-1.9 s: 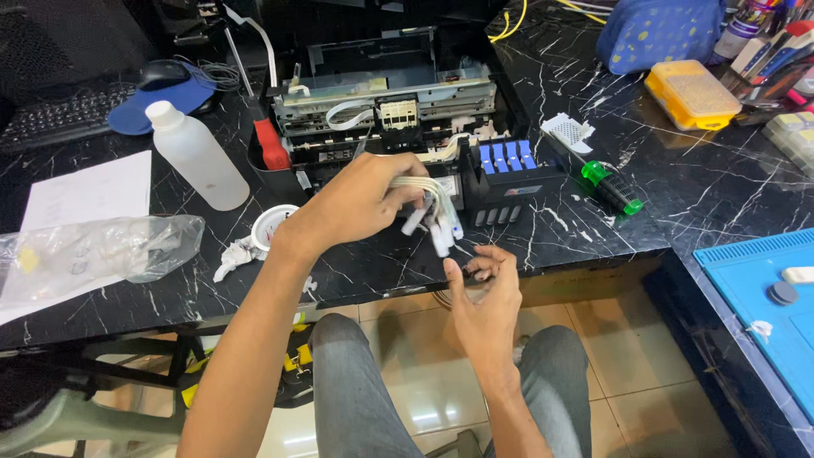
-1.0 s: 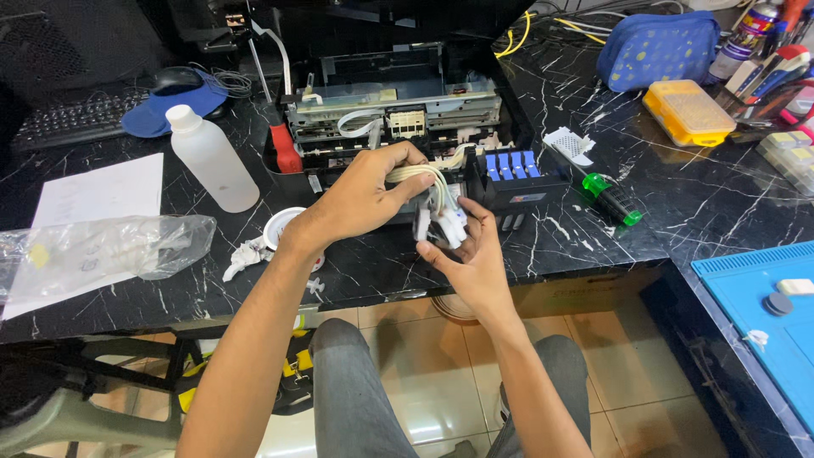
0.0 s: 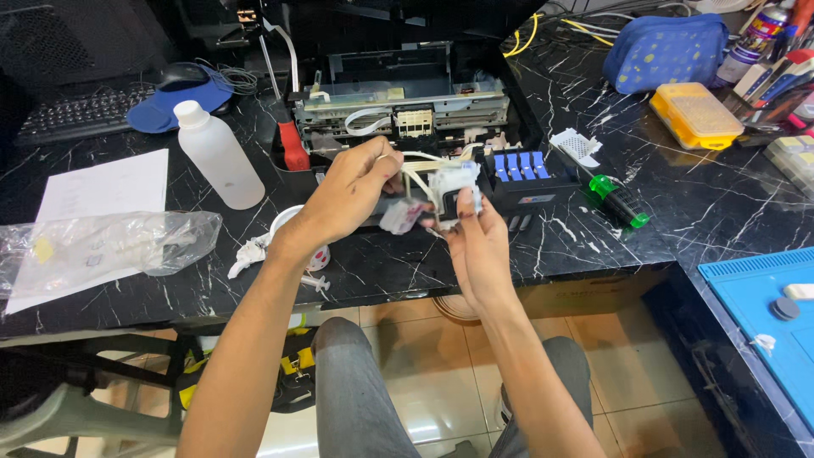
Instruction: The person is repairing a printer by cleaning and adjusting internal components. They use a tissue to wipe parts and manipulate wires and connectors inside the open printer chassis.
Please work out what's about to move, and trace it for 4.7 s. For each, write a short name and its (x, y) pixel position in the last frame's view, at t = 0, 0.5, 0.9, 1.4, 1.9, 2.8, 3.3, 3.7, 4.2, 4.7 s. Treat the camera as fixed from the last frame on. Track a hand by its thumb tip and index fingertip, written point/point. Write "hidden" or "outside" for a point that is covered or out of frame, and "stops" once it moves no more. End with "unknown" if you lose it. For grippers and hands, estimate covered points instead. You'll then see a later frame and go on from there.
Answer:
white ink tube bundle with dampers: (435, 191) (425, 188) (418, 198) (426, 185) (428, 145) (434, 111) (432, 147) (430, 141) stops
left hand: (396, 155)/(395, 182) (404, 165)/(392, 190) (399, 162)/(391, 186) (399, 157)/(390, 182) (402, 132)/(405, 179) (402, 119)/(413, 117) (408, 119)/(416, 124) (412, 118)/(417, 119) (420, 106)/(418, 114) (416, 101)/(426, 101)
right hand: (465, 187)/(447, 181) (443, 185)/(432, 190) (436, 189)/(445, 195) (434, 191)/(494, 142) (428, 82)/(443, 70) (460, 97)/(476, 86) (428, 179)/(432, 173) (415, 174)/(420, 172) (403, 216)/(445, 205) (416, 179)/(421, 102)

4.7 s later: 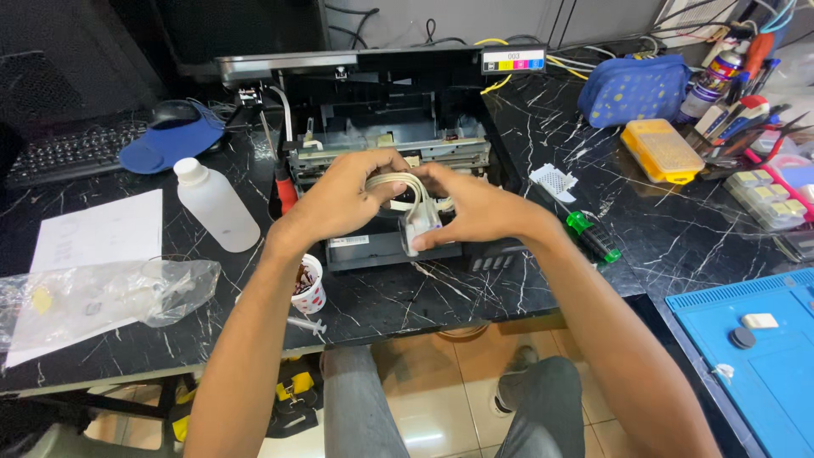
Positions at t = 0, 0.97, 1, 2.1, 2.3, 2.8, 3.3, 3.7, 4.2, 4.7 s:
white ink tube bundle with dampers: (417, 214) (416, 193) (416, 193) (421, 178) (410, 171) (393, 162) stops
left hand: (403, 181)/(412, 181) (408, 183)/(407, 171) (407, 184)/(407, 172) (398, 179)/(410, 147) (397, 159)/(409, 144) (395, 147)/(393, 130) (385, 144)/(395, 131) (392, 144)/(401, 132) (391, 149)/(399, 141) (390, 152)/(396, 144)
right hand: (405, 254)/(408, 176) (395, 217)/(409, 188) (395, 215)/(409, 188) (415, 185)/(413, 141) (401, 177)/(400, 131) (395, 171)/(393, 128) (397, 164)/(397, 137) (402, 161)/(401, 152) (394, 163)/(392, 158) (398, 161)/(395, 159)

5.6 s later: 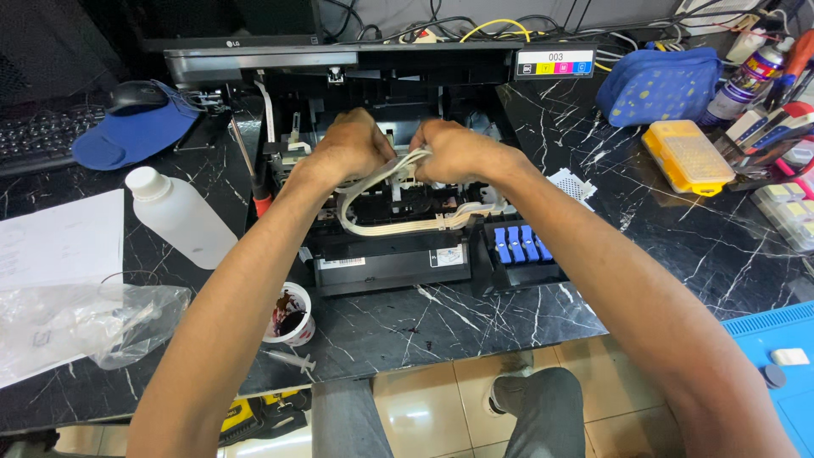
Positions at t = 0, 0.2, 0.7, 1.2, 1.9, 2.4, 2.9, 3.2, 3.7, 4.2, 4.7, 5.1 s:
white ink tube bundle with dampers: (402, 165) (405, 166) (411, 168) (408, 178) (410, 183) (411, 177) (412, 175) (410, 182) (410, 179) (410, 173) stops
left hand: (387, 165)/(398, 161) (388, 166)/(399, 161) (404, 124)/(416, 133) (430, 163)/(424, 144) (415, 165)/(430, 154) (410, 158)/(426, 144) (410, 161)/(422, 154) (407, 155)/(420, 163) (412, 158)/(420, 161) (409, 160)/(422, 157) (411, 162)/(409, 157) (409, 158)/(399, 146)
right hand: (417, 184)/(418, 159) (414, 179)/(421, 159) (424, 177)/(423, 161) (418, 166)/(420, 148) (424, 182)/(421, 140) (418, 171)/(419, 130) (401, 176)/(415, 131) (412, 187)/(426, 158) (421, 183)/(419, 179) (421, 175)/(427, 172) (417, 178)/(421, 175) (416, 184)/(425, 163)

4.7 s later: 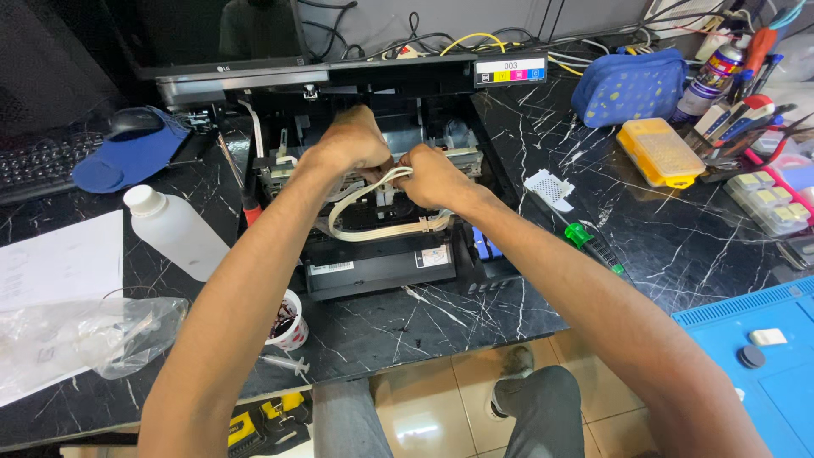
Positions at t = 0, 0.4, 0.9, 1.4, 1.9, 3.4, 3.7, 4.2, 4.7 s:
right hand: (397, 182)/(401, 180) (395, 187)/(404, 168) (433, 165)/(410, 169) (417, 162)/(402, 153) (409, 165)/(397, 154) (409, 174)/(403, 165) (409, 177)/(401, 167) (411, 177)/(401, 161) (403, 168)/(400, 158)

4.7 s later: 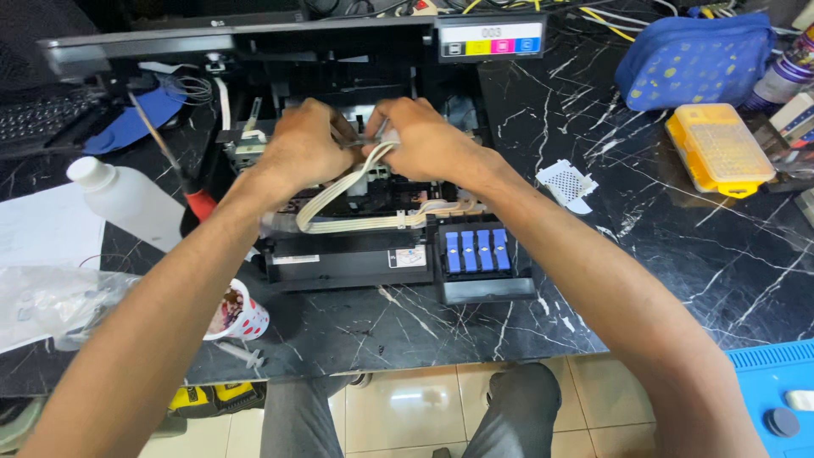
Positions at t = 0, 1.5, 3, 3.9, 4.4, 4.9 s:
white ink tube bundle with dampers: (369, 159) (330, 167) (329, 168) (330, 169) (335, 170) (351, 167)
left hand: (357, 152)/(352, 143) (319, 199)/(316, 186) (325, 186)/(321, 177) (318, 192)/(315, 178) (313, 190)/(316, 177) (323, 188)/(328, 169)
right hand: (372, 155)/(372, 142) (331, 158)/(355, 130) (345, 160)/(355, 125) (345, 158)/(361, 144) (353, 153)/(362, 154) (362, 162)/(381, 155)

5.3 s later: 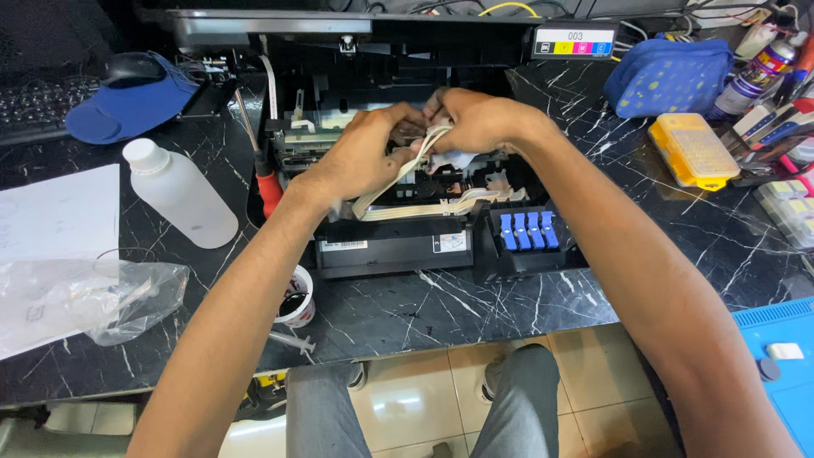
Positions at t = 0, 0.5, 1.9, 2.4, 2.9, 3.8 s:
white ink tube bundle with dampers: (427, 148) (438, 145) (443, 152) (423, 177) (419, 162) (442, 163)
left hand: (415, 154)/(427, 127) (435, 142)/(441, 133) (435, 148)/(438, 136) (432, 163)/(424, 135) (428, 142)/(428, 124) (435, 145)/(430, 142)
right hand: (432, 154)/(430, 127) (423, 161)/(424, 120) (450, 194)/(442, 127) (426, 214)/(383, 110) (436, 195)/(450, 136) (462, 185)/(465, 137)

